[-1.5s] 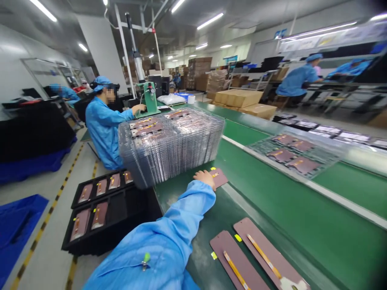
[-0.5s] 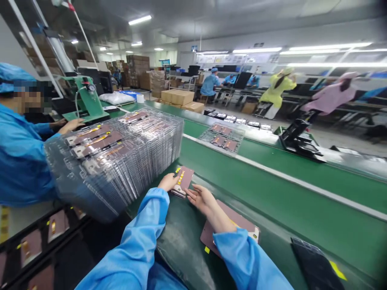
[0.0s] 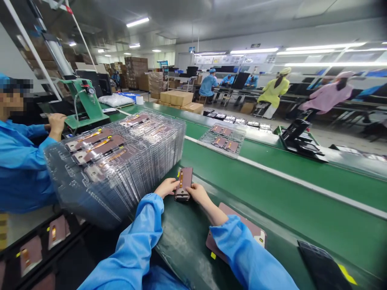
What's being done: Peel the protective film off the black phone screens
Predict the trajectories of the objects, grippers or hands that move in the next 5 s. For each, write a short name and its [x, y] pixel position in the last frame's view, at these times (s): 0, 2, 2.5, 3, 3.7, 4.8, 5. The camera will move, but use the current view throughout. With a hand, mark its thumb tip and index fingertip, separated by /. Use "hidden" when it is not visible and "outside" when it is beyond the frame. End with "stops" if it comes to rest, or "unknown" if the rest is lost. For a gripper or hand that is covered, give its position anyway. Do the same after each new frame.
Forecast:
pink-backed phone screen with ribbon cable: [184, 182] hidden [100, 245] [114, 239] hidden hidden hidden
black phone screen: [323, 269] [323, 269] [323, 269] [323, 269] [336, 263] [331, 276] outside

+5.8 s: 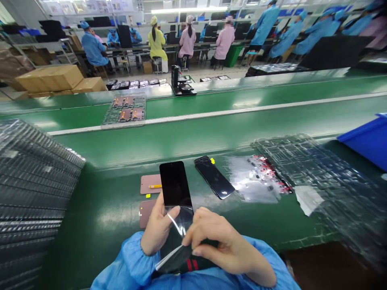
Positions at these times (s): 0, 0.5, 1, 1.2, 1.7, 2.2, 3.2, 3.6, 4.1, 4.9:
black phone screen: [177, 197] [183, 204] [183, 204] [183, 203] [184, 205] [194, 212] [194, 210] stops
clear protective film: [176, 240] [208, 235] [207, 235] [207, 235] [202, 239] [195, 242] [196, 249] stops
left hand: [180, 207]/[172, 185] [185, 227]/[183, 197] [185, 228]/[185, 199] [186, 229]/[185, 198] [188, 231]/[186, 197] [193, 243]/[193, 207] [189, 241]/[189, 206] stops
right hand: [192, 245]/[193, 251] [228, 219]/[224, 222] [227, 217]/[224, 220] [226, 218]/[223, 220] [218, 231]/[220, 237] [207, 227]/[206, 235] [214, 245]/[212, 254] [215, 245]/[213, 252] [220, 249]/[216, 255] [230, 253]/[224, 261]

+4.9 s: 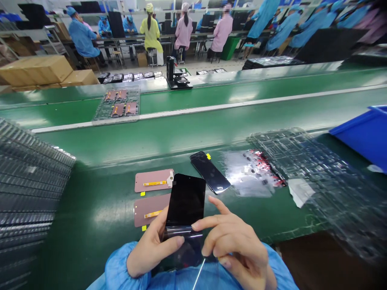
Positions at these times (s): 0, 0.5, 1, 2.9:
black phone screen: [186, 211] [181, 210] [161, 188] hidden
clear protective film: [189, 253] [182, 252] [147, 230] [145, 242]
left hand: [181, 240]/[181, 205] [173, 231]/[176, 204] [167, 209]/[157, 187] unknown
right hand: [224, 256]/[217, 264] [221, 256]/[215, 261] [157, 276]/[154, 270] [160, 285]/[160, 278]

